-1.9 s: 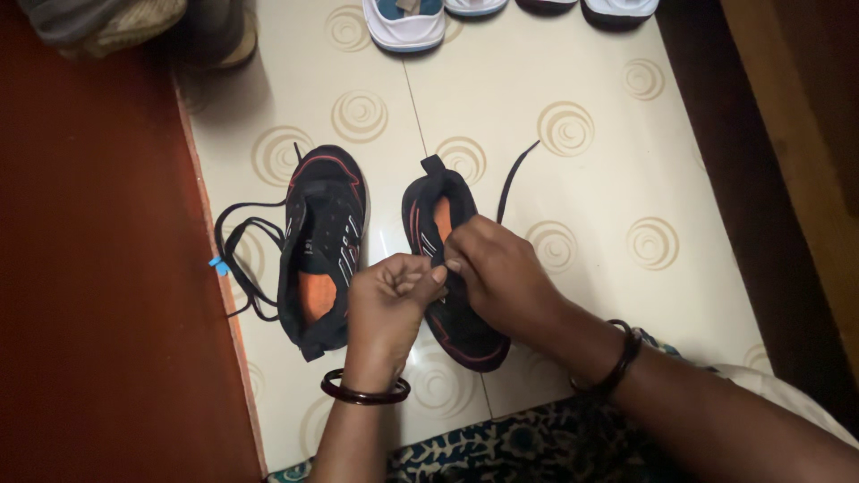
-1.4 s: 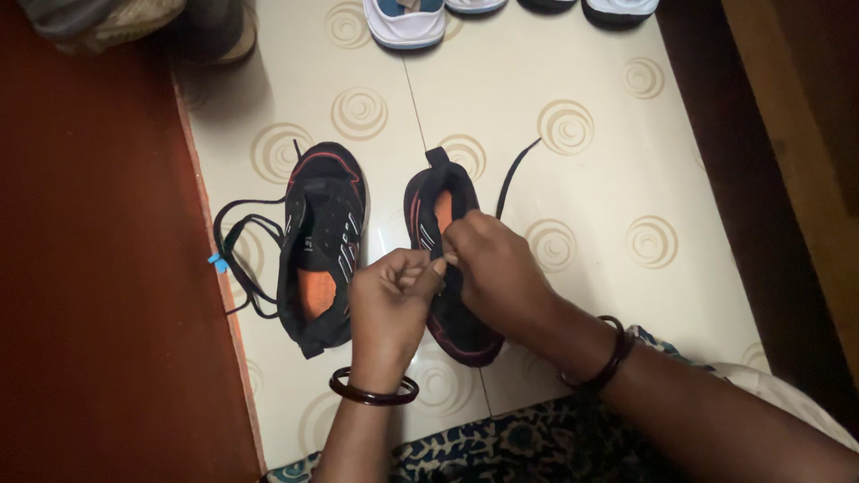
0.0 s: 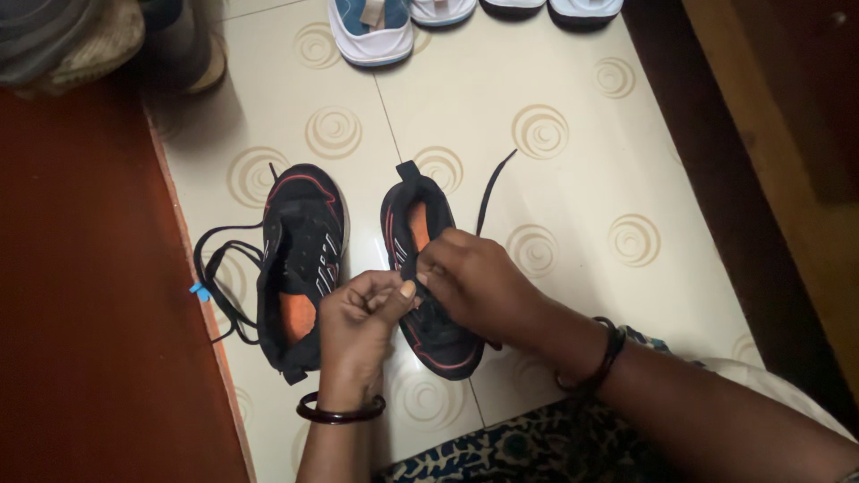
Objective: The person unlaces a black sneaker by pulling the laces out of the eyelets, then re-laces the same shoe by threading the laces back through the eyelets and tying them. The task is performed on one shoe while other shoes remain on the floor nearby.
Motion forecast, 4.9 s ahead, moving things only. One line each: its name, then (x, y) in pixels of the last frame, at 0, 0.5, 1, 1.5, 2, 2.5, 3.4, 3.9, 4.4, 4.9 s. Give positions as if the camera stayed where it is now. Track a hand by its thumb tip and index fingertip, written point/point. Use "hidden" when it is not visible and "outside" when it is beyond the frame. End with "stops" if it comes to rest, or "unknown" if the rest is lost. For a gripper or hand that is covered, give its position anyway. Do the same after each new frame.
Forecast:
black sneaker with red trim: (429, 275) (427, 271) (425, 277) (472, 275) (440, 252) (423, 263) (411, 273) (399, 273) (394, 278) (395, 281)
left hand: (411, 286)/(407, 281) (411, 279)/(408, 273) (351, 287)/(352, 276) (353, 276)/(337, 247) (423, 310)/(399, 312) (426, 285)/(391, 245) (370, 268)/(355, 281) (369, 252)/(408, 245) (380, 244)/(418, 290) (365, 251)/(371, 250)
right hand: (426, 277)/(426, 268) (426, 275)/(412, 265) (480, 253)/(459, 248) (528, 239)/(515, 205) (478, 270)/(500, 263) (442, 241)/(436, 238) (488, 181)/(468, 187) (429, 321)/(415, 310) (419, 295)/(399, 273) (432, 278)/(412, 279)

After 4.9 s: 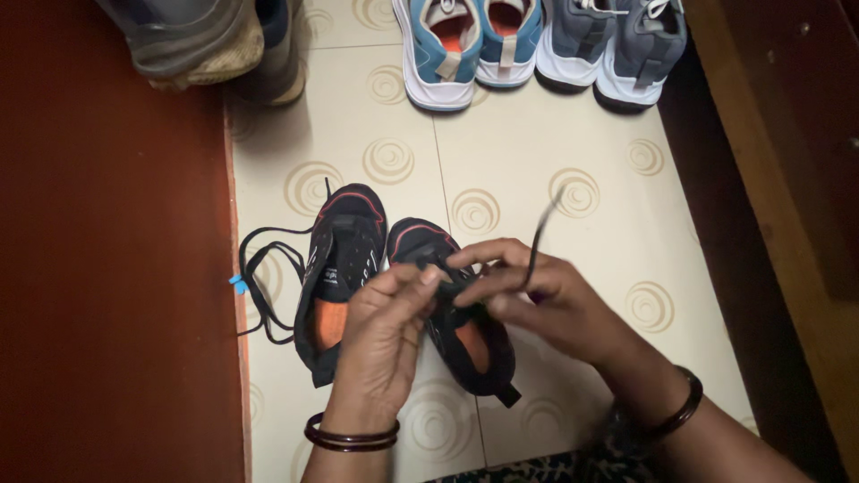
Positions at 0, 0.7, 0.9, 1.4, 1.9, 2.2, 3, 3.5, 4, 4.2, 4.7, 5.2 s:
left hand: (428, 274)/(431, 274) (320, 282)/(324, 278) (226, 286)/(230, 262) (417, 291)/(411, 270) (400, 306)/(414, 304) (401, 308)/(408, 308) (445, 283)/(448, 272) (461, 297)/(466, 276) (461, 311)/(456, 296) (460, 315)/(459, 301) (457, 309)/(448, 308) (454, 286)/(456, 290)
right hand: (491, 307)/(469, 306) (567, 216)/(554, 250) (567, 217)/(553, 245) (502, 269)/(497, 249) (489, 301)/(489, 297) (494, 304)/(496, 303) (483, 273)/(472, 277) (479, 287)/(467, 281) (468, 289)/(462, 276) (469, 293)/(467, 265) (468, 307)/(472, 291) (465, 298)/(471, 286)

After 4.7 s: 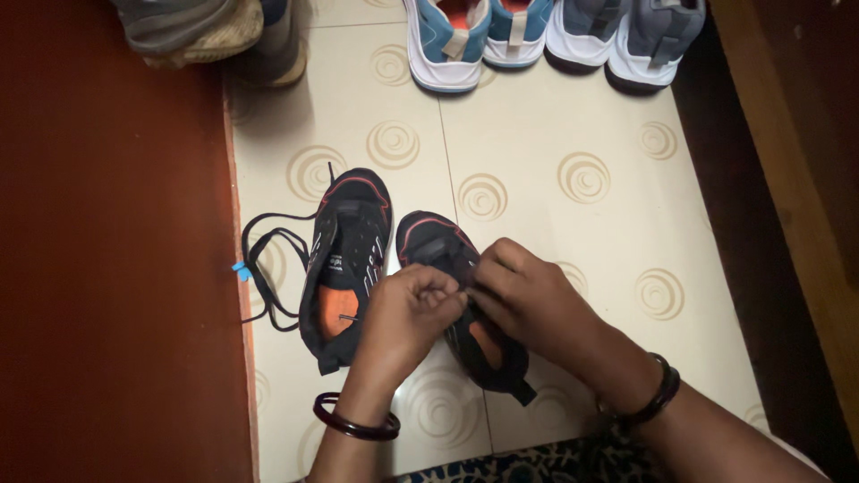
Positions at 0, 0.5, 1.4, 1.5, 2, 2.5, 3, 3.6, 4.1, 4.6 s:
black sneaker with red trim: (463, 303) (464, 292) (465, 294) (464, 294) (460, 294) (452, 289) stops
left hand: (463, 299)/(453, 298) (459, 276)/(462, 280) (462, 287)/(450, 289) (466, 285)/(452, 287) (459, 278)/(461, 278) (424, 274)/(419, 277) (456, 280)/(452, 267) (436, 276)/(428, 281) (431, 293)/(413, 318) (457, 279)/(458, 287)
right hand: (474, 298)/(478, 281) (471, 288)/(476, 276) (472, 295)/(477, 279) (470, 294)/(475, 274) (474, 294)/(474, 276) (486, 293)/(503, 279) (493, 282)/(483, 266) (502, 307)/(504, 301) (470, 282)/(478, 287) (473, 266)/(467, 261)

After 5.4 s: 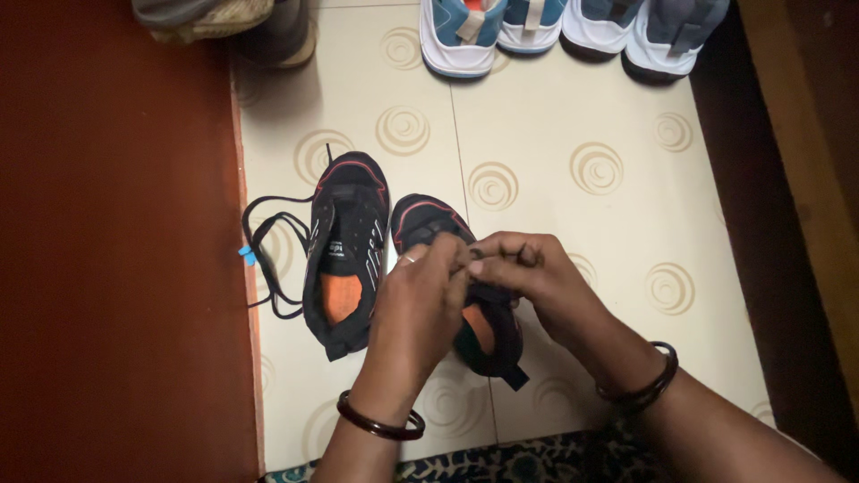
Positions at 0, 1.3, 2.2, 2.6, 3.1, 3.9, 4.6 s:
black sneaker with red trim: (458, 287) (456, 287) (455, 283) (453, 286) (447, 315) (467, 304) (457, 304)
left hand: (460, 269)/(458, 259) (453, 259)/(455, 246) (439, 267)/(443, 256) (439, 267)/(435, 268) (418, 258)/(423, 244) (438, 289)/(431, 283) (474, 332)/(430, 304)
right hand: (474, 266)/(463, 266) (478, 280)/(492, 278) (476, 314)/(494, 300) (476, 322)/(487, 311) (469, 361)/(481, 342) (493, 289)/(490, 282) (488, 349)/(480, 293)

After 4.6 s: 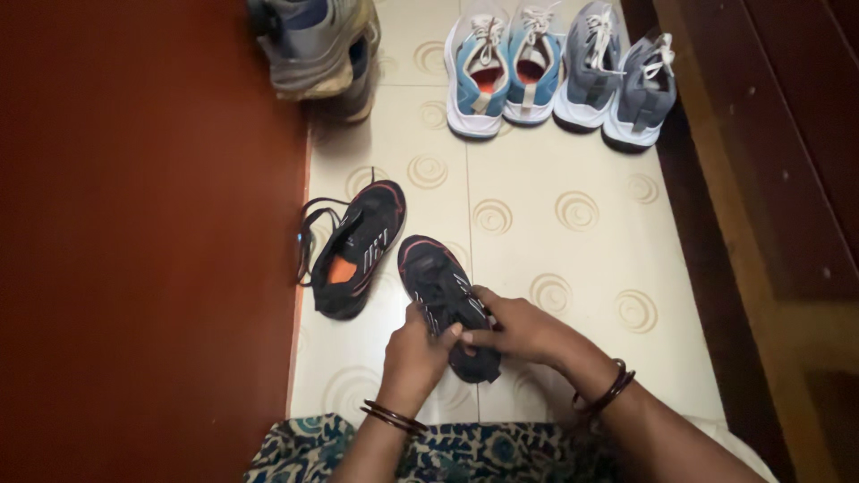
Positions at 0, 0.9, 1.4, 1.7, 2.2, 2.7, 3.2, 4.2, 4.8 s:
black sneaker with red trim: (448, 306) (484, 222) (625, 198) (632, 199) (662, 202) (642, 210) stops
black sneaker with red trim: (358, 248) (358, 248) (358, 248) (358, 248) (358, 248) (376, 236) (397, 249) (469, 265) (415, 271)
loose black shoelace: (315, 236) (315, 236) (315, 236) (315, 236) (315, 236) (315, 236) (315, 236) (367, 240) (489, 238)
left hand: (459, 325)/(427, 303) (490, 243)/(472, 219) (633, 245)/(618, 206) (633, 241)/(623, 206) (614, 255)/(609, 230) (344, 265)/(334, 245) (383, 271)/(381, 269) (391, 277)/(389, 271) (489, 307)/(505, 300)
right hand: (468, 340)/(468, 301) (506, 285)/(514, 257) (630, 249)/(653, 226) (642, 247)/(664, 223) (656, 230)/(679, 201) (465, 296)/(466, 289) (416, 274)/(431, 252) (497, 291)/(513, 273) (521, 222)/(500, 224)

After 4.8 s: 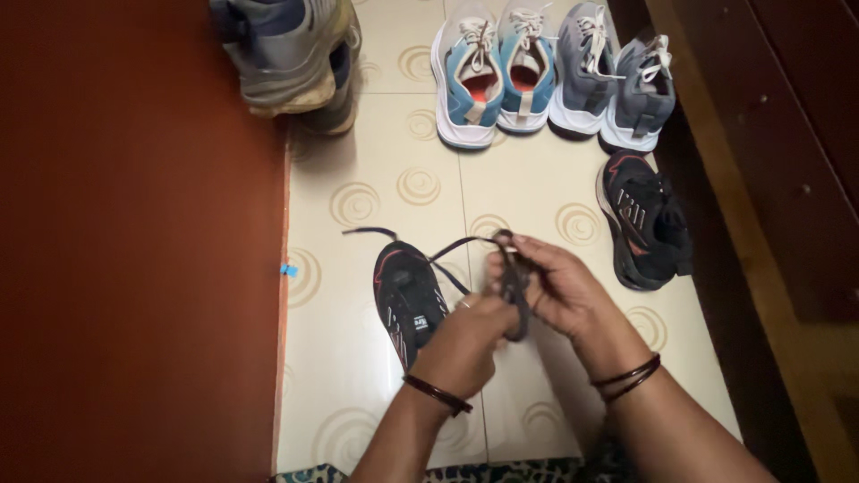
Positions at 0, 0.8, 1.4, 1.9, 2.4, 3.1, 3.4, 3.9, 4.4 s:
black sneaker with red trim: (411, 302) (411, 302) (424, 325) (433, 318) (429, 307) (415, 293) (437, 317) (442, 327) (436, 332)
loose black shoelace: (494, 268) (521, 352) (550, 319) (571, 319) (533, 294) (538, 294) (536, 290) (543, 292) (563, 310)
left hand: (494, 339)/(512, 332) (474, 276)/(498, 273) (428, 305)/(406, 278) (414, 320)/(417, 288) (475, 293)/(474, 291) (457, 330)/(431, 311) (467, 326)/(458, 326) (453, 327)/(444, 323) (434, 324)/(438, 314)
right hand: (522, 241)/(498, 244) (489, 308)/(485, 318) (466, 301)/(455, 297) (556, 317)/(556, 315) (485, 305)/(484, 316) (475, 308)/(475, 310) (475, 309)/(474, 307) (479, 314)/(476, 309) (474, 321)/(475, 318)

